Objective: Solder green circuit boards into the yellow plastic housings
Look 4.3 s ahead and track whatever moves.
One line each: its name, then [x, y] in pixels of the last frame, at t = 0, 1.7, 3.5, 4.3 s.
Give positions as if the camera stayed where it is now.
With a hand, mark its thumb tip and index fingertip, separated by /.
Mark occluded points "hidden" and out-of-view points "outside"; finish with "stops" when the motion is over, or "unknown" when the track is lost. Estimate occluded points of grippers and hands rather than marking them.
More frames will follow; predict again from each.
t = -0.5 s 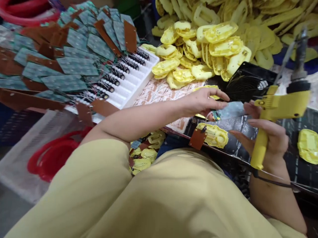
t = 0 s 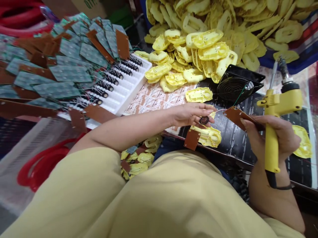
yellow soldering gun: [278, 108] hidden [240, 139] [246, 138]
green and brown circuit board: [239, 118] [179, 119] hidden hidden
yellow plastic housing: hidden [203, 113] [210, 120] [209, 121]
left hand: [214, 115]/[215, 111] [196, 111]/[199, 111] [203, 115]/[204, 117] [203, 115]/[204, 116]

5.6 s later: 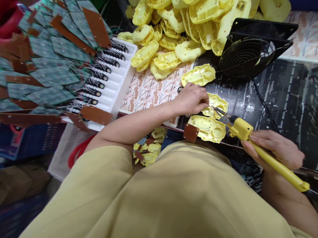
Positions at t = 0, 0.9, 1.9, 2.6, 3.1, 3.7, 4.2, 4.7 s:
yellow soldering gun: [244, 131] [245, 130] hidden hidden hidden [277, 83] outside outside
green and brown circuit board: [97, 28] [97, 28] [97, 28] [97, 28] [125, 37] [187, 58] [241, 97] [249, 90]
left hand: [205, 104]/[205, 106] [206, 104]/[205, 106] [208, 103]/[207, 109] [138, 65]/[146, 72] [115, 17]/[105, 16] [185, 45]/[188, 56] [217, 88]/[220, 83] [230, 48]/[230, 58]
right hand: [240, 138]/[245, 143] [240, 140]/[248, 136] unknown

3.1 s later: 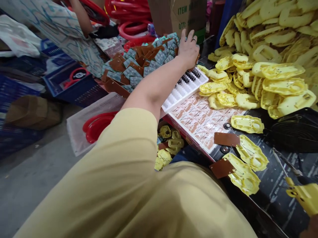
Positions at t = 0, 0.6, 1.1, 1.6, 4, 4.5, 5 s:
green and brown circuit board: [214, 78] [267, 117] [304, 169] [316, 168] hidden hidden hidden
yellow plastic housing: [247, 124] [247, 124] [247, 124] hidden [251, 137] [258, 135] [255, 139]
left hand: [209, 62]/[201, 58] [275, 112]/[266, 115] [276, 147]/[276, 142] [302, 127]/[298, 132] [249, 129]/[252, 130] stops

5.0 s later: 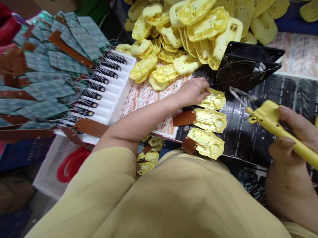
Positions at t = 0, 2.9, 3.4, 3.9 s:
yellow soldering gun: [268, 117] hidden [260, 121] [294, 148]
left hand: [205, 94]/[207, 94] [207, 97]/[207, 98] [208, 98]/[209, 96] [186, 112]/[189, 93]

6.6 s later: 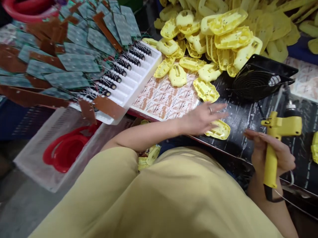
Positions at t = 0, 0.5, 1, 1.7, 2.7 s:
yellow soldering gun: [279, 128] [262, 125] [239, 125] [252, 130] [263, 141]
yellow plastic housing: [218, 130] [209, 134] [209, 135] [229, 130] [231, 135]
yellow plastic housing: [206, 90] [213, 108] [213, 104] [213, 104] [214, 109]
yellow plastic housing: [210, 72] [210, 72] [219, 85] [227, 76] [211, 91]
left hand: [214, 123]/[224, 113] [206, 112]/[209, 110] [203, 91]/[217, 88] [221, 77]/[232, 73] [210, 115]/[211, 103]
right hand: [248, 137]/[254, 135] [224, 145]/[239, 137] [223, 142]/[223, 136] [229, 145]/[233, 140] [234, 151]/[242, 146]

